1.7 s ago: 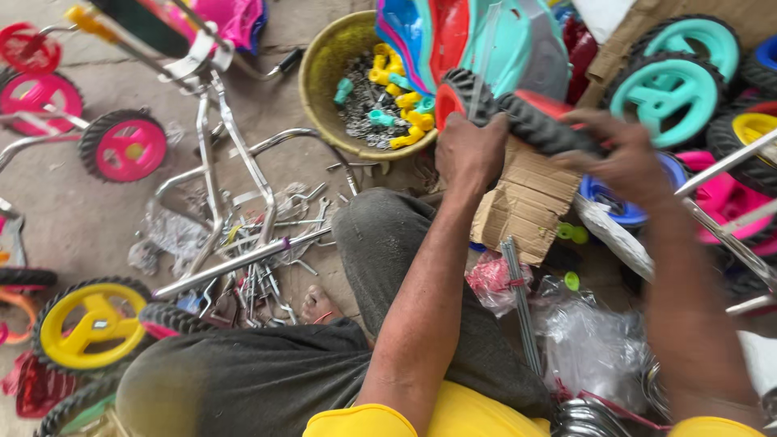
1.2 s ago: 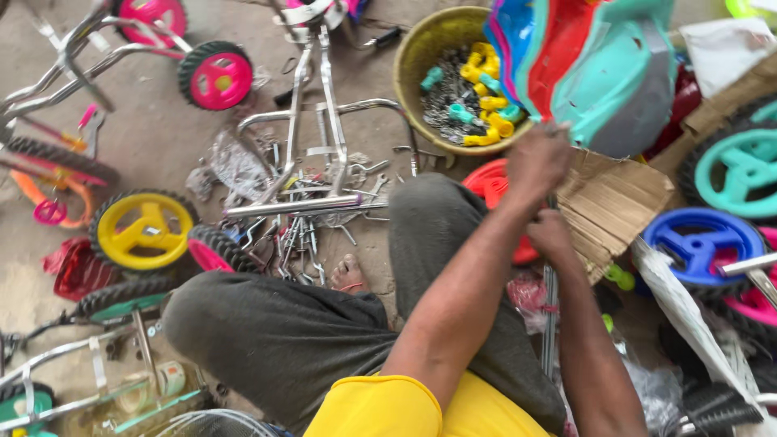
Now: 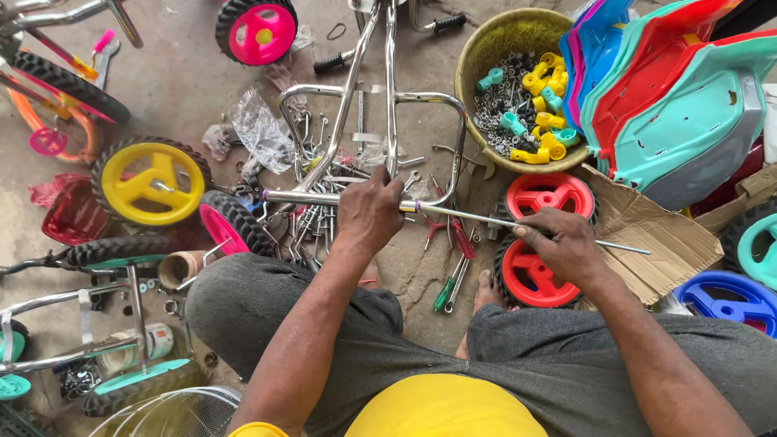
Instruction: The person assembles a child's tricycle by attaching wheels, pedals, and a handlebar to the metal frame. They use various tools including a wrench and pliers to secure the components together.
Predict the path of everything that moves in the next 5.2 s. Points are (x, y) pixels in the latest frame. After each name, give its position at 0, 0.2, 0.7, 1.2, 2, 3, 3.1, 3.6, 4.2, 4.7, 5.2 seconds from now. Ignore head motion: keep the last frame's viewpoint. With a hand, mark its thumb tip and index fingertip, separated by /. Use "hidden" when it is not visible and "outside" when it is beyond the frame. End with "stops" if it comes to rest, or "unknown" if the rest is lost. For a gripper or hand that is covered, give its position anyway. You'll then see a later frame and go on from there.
chrome tricycle frame with red front wheel: (369, 95) (369, 92) (373, 95) (379, 96) (349, 99) (353, 90) (353, 90) (357, 89) (365, 75) (471, 60) (483, 72)
thin steel axle rod: (528, 228) (530, 231) (527, 241) (545, 215) (449, 200) (383, 190) (384, 190) (388, 188) (471, 172) hidden hidden
left hand: (391, 202)/(395, 191) (390, 199)/(394, 188) (396, 205)/(397, 189) (413, 194)/(405, 189) (252, 194)/(250, 189) (275, 185)/(274, 183) (275, 185)/(274, 183) (277, 184)/(275, 183) (345, 176)/(349, 165) (552, 233)/(541, 214) (533, 262)/(534, 239)
right hand: (519, 231)/(522, 223) (518, 235)/(520, 227) (517, 242)/(517, 239) (498, 217)/(504, 212) (468, 212)/(465, 202) (442, 198)/(443, 190) (441, 198)/(441, 190) (441, 195)/(444, 189) (531, 178)/(530, 167) (574, 293)/(570, 282) (521, 309)/(519, 288)

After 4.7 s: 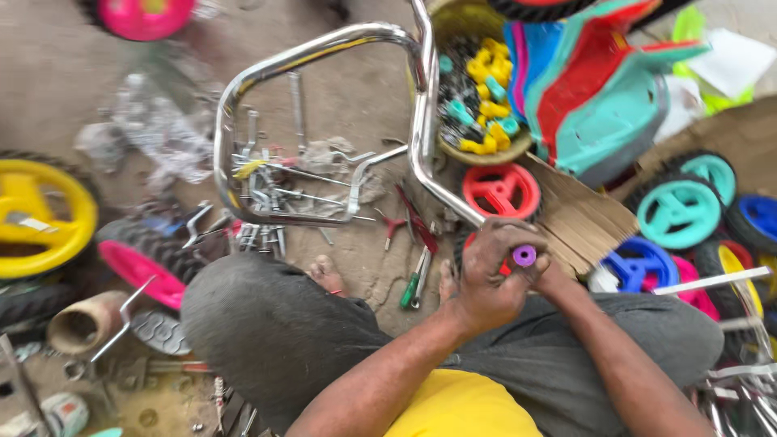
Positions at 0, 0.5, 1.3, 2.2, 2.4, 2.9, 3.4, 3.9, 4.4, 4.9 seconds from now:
chrome tricycle frame with red front wheel: (419, 55) (433, 76) (425, 98) (409, 99) (410, 98) (409, 97) (406, 96) stops
left hand: (544, 261)/(537, 245) (523, 288)/(525, 267) (510, 294)/(515, 277) (496, 275)/(496, 259) (495, 274)/(497, 257) (490, 274)/(493, 256) (490, 271)/(491, 253) stops
right hand: (512, 278)/(508, 268) (474, 305)/(468, 284) (463, 297)/(451, 279) (450, 302)/(439, 282) (450, 299)/(440, 281) (449, 287)/(444, 291) (452, 284)/(446, 292) (451, 277)/(443, 291) stops

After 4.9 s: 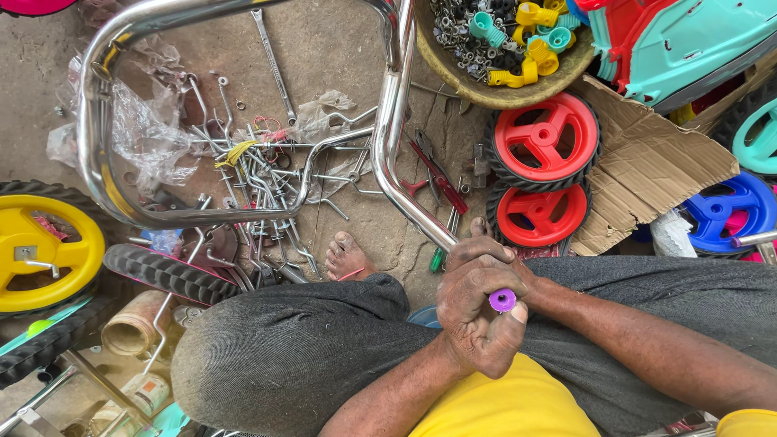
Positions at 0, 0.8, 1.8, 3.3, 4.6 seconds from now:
chrome tricycle frame with red front wheel: (397, 27) (396, 35) (396, 34) (192, 39) (186, 37)
thin steel axle rod: hidden hidden hidden (329, 197) (282, 212)
left hand: (516, 306)/(517, 286) (518, 316)/(516, 299) (519, 317)/(517, 295) (149, 256)/(174, 257) (125, 287)/(168, 241)
right hand: (468, 256)/(460, 257) (466, 264)/(465, 272) (482, 241)/(479, 260) (414, 179)/(411, 165) (439, 165)/(419, 165)

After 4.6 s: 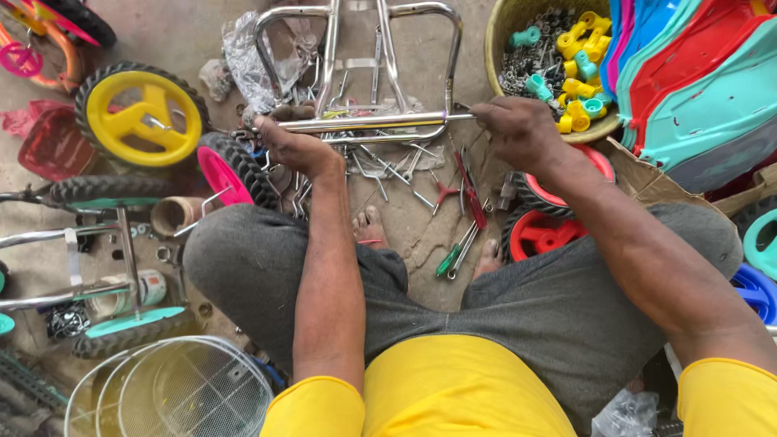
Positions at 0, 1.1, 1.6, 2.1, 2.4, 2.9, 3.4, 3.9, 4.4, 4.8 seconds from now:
small metal spacers and clips: hidden hidden hidden hidden hidden hidden hidden hidden (538, 99) (572, 76)
left hand: (256, 128)/(290, 119) (343, 157)/(345, 162) (454, 135)/(455, 132) (463, 127)/(455, 133) (465, 116)/(465, 106) (464, 81)/(467, 74) (465, 106)/(461, 101) (459, 84)/(458, 86) (459, 86)/(454, 86) (461, 92)/(458, 90)
right hand: (491, 126)/(477, 118) (523, 104)/(519, 73) (569, 86)/(571, 76) (540, 124)/(523, 116) (527, 121)/(519, 114) (538, 127)/(524, 119) (547, 131)/(535, 127) (533, 127)/(522, 123) (537, 106)/(539, 89) (567, 84)/(565, 74)

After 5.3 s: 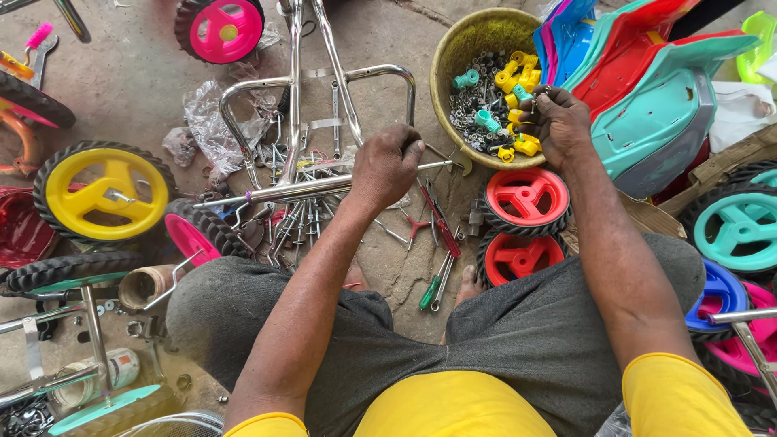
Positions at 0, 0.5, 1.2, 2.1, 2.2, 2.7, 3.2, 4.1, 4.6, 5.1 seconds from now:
small metal spacers and clips: (541, 93) (561, 70) (483, 115) (446, 128) (443, 126) (438, 129) (446, 136) (457, 130) (454, 114) (551, 99)
left hand: (420, 143)/(416, 146) (422, 146)/(417, 137) (471, 141)/(465, 115) (441, 123)/(439, 130) (438, 121)/(435, 120) (431, 116)/(428, 138) (439, 128)/(429, 132) (449, 124)/(448, 125) (430, 108)/(430, 122) (400, 93)/(400, 106)
right hand: (541, 97)/(537, 93) (548, 76)/(555, 68) (495, 117)/(494, 102) (454, 137)/(450, 124) (453, 129)/(446, 122) (448, 123)/(439, 136) (447, 125)/(444, 140) (466, 119)/(458, 133) (494, 108)/(470, 114) (572, 84)/(559, 90)

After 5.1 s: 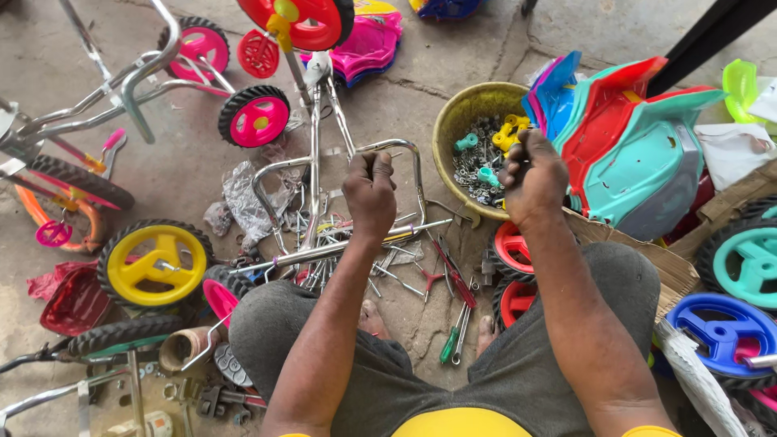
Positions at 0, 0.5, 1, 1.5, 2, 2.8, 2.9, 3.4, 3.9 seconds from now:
thin steel axle rod: (341, 246) (341, 246) (341, 246) (342, 241) (342, 243) (341, 247) (341, 247) (329, 239) (323, 239)
small metal spacers and clips: (520, 148) (495, 171) (475, 191) (451, 215) (426, 225) hidden hidden hidden hidden
left hand: (386, 157)/(388, 166) (481, 159)/(474, 136) (419, 198)/(413, 194) (423, 223)/(418, 224) (409, 234)/(406, 223) (431, 227)/(432, 220) (432, 227)/(429, 224) (429, 230)/(419, 220) (424, 226)/(415, 229)
right hand: (535, 134)/(525, 140) (508, 144)/(505, 142) (481, 198)/(474, 187) (456, 223)/(449, 210) (455, 224)/(452, 214) (443, 231)/(439, 220) (443, 229)/(440, 219) (435, 224)/(434, 222) (435, 232)/(433, 221)

